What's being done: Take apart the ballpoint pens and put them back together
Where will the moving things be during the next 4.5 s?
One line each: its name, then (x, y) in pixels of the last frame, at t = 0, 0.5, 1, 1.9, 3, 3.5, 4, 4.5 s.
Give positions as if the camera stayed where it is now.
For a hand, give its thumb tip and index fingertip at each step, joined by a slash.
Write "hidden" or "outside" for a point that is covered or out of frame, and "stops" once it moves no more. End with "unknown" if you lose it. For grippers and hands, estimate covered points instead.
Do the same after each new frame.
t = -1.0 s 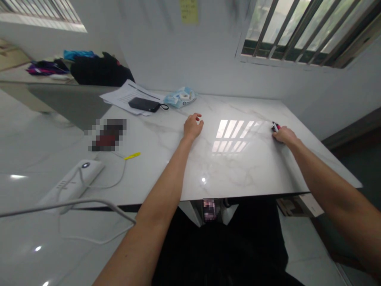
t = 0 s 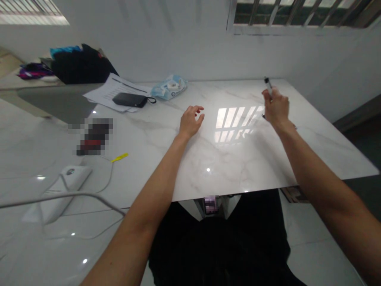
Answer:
white ballpoint pen: (228, 112) (198, 113) (203, 116) (202, 114) (200, 114) (199, 109) (206, 114) (201, 113)
black pen grip section: hidden hidden (211, 110) hidden hidden (202, 104) (211, 108) (202, 106)
left hand: (203, 115)/(204, 111) (203, 108)/(199, 112) (201, 119)/(199, 117) (204, 111)/(205, 118) (206, 103)/(204, 114) (204, 105)/(204, 107) (210, 115)/(209, 118) (208, 114)/(204, 120)

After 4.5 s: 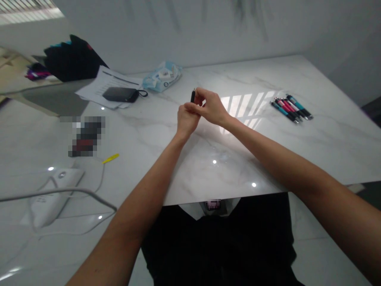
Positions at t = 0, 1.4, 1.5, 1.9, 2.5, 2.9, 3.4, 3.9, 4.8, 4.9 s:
white ballpoint pen: (192, 105) (190, 111) (190, 111) (190, 112) (188, 110) (179, 109) (184, 110) (185, 110) (177, 107) (176, 108)
black pen grip section: (193, 96) (189, 98) (188, 100) (189, 99) (206, 73) (209, 111) (204, 114) stops
thin pen ink refill: hidden hidden hidden hidden (187, 98) (175, 97) (181, 98) (183, 97) (197, 113) (200, 117)
left hand: (202, 106)/(198, 113) (202, 113)/(193, 121) (202, 114)/(192, 121) (203, 114)/(194, 120) (201, 111)/(189, 117) (192, 109)/(181, 116) (196, 112)/(185, 117) (198, 112)/(186, 117) (192, 100)/(190, 103) (188, 99)/(188, 102)
right hand: (181, 104)/(194, 104) (188, 104)/(182, 91) (187, 105)/(179, 91) (186, 107)/(182, 87) (204, 80)/(204, 70) (209, 119)/(204, 108) (207, 120)/(197, 104) (195, 104)/(193, 103) (194, 112)/(194, 112) (195, 115)/(195, 114)

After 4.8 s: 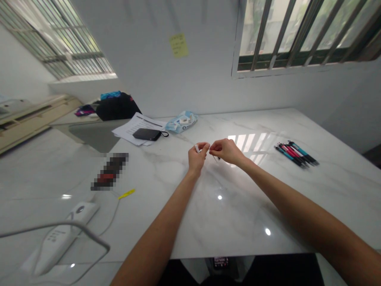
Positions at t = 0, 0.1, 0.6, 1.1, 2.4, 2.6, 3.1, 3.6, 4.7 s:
white ballpoint pen: (197, 149) (196, 149) (207, 154) (212, 157) (211, 155) (209, 150) (210, 146) (217, 141) (228, 156)
thin pen ink refill: (213, 154) (216, 157) hidden hidden hidden hidden (221, 163) stops
left hand: (211, 144)/(207, 145) (207, 143)/(206, 144) (213, 154)/(212, 153) (216, 158)/(215, 157) (216, 156)/(216, 156) (213, 149)/(215, 147) (208, 139)/(206, 137) (216, 148)/(212, 146) (216, 160)/(218, 160)
right hand: (210, 153)/(210, 153) (212, 155)/(211, 155) (226, 156)/(226, 154) (226, 158)/(223, 157) (224, 159)/(221, 157) (222, 156)/(219, 154) (210, 153)/(209, 147) (216, 137)/(217, 139) (230, 155)/(228, 154)

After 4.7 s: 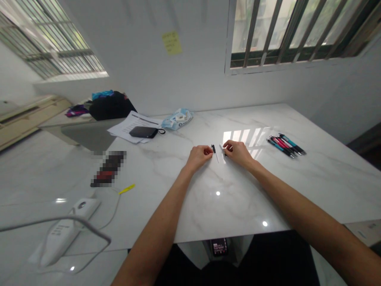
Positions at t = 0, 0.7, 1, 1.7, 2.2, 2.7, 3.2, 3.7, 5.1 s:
white ballpoint pen: (223, 150) (217, 153) (217, 152) (217, 151) (216, 152) (214, 152) (213, 152) (210, 153) (198, 152)
left hand: (211, 155)/(213, 154) (211, 154)/(215, 150) (216, 157)/(216, 145) (216, 158)/(215, 141) (213, 159)/(213, 140) (210, 160)/(209, 140) (208, 159)/(208, 140) (203, 156)/(205, 140) (190, 147)/(192, 135)
right hand: (225, 150)/(223, 149) (219, 151)/(216, 152) (219, 152)/(217, 150) (219, 152)/(217, 149) (219, 153)/(216, 151) (217, 153)/(214, 151) (215, 153)/(213, 151) (214, 154)/(210, 152) (201, 154)/(199, 151)

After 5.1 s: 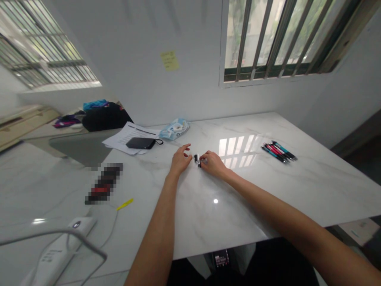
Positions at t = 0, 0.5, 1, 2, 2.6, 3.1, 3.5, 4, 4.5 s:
teal ballpoint pen: hidden hidden (285, 149) hidden (214, 161) (217, 164) (219, 165) (219, 165) (214, 167)
left hand: (190, 156)/(191, 145) (186, 155)/(188, 144) (199, 156)/(202, 152) (201, 158)/(206, 155) (217, 164)/(217, 154) (219, 162)/(219, 162) (220, 162)/(222, 165) (221, 161)/(224, 166) (215, 158)/(218, 165)
right hand: (201, 163)/(199, 160) (198, 162)/(195, 160) (261, 152)/(260, 152) unknown

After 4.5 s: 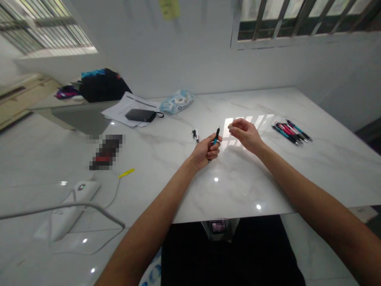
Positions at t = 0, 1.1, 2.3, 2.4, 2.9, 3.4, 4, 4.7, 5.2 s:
teal ballpoint pen: (214, 142) (204, 130) (211, 133) (211, 134) (211, 133) (212, 134) (213, 135) (201, 133) (203, 133)
black pen grip section: (217, 133) (207, 124) (210, 120) (209, 121) (210, 120) (210, 120) (215, 103) (223, 129) (216, 126)
small silver pen tip: (229, 127) (210, 117) hidden hidden hidden hidden hidden (209, 126) (209, 126)
left hand: (216, 133)/(219, 141) (210, 131)/(206, 128) (214, 129)/(210, 130) (214, 129)/(210, 130) (214, 130)/(210, 130) (215, 131)/(211, 131) (217, 132)/(213, 131) (203, 127)/(200, 127) (205, 128)/(202, 128)
right hand: (229, 130)/(232, 127) (206, 123)/(217, 128) (206, 130)/(203, 121) (207, 131)/(203, 122) (207, 131)/(204, 120) (207, 129)/(203, 117) (212, 109)/(208, 89) (222, 136)/(218, 128) (217, 133)/(212, 120)

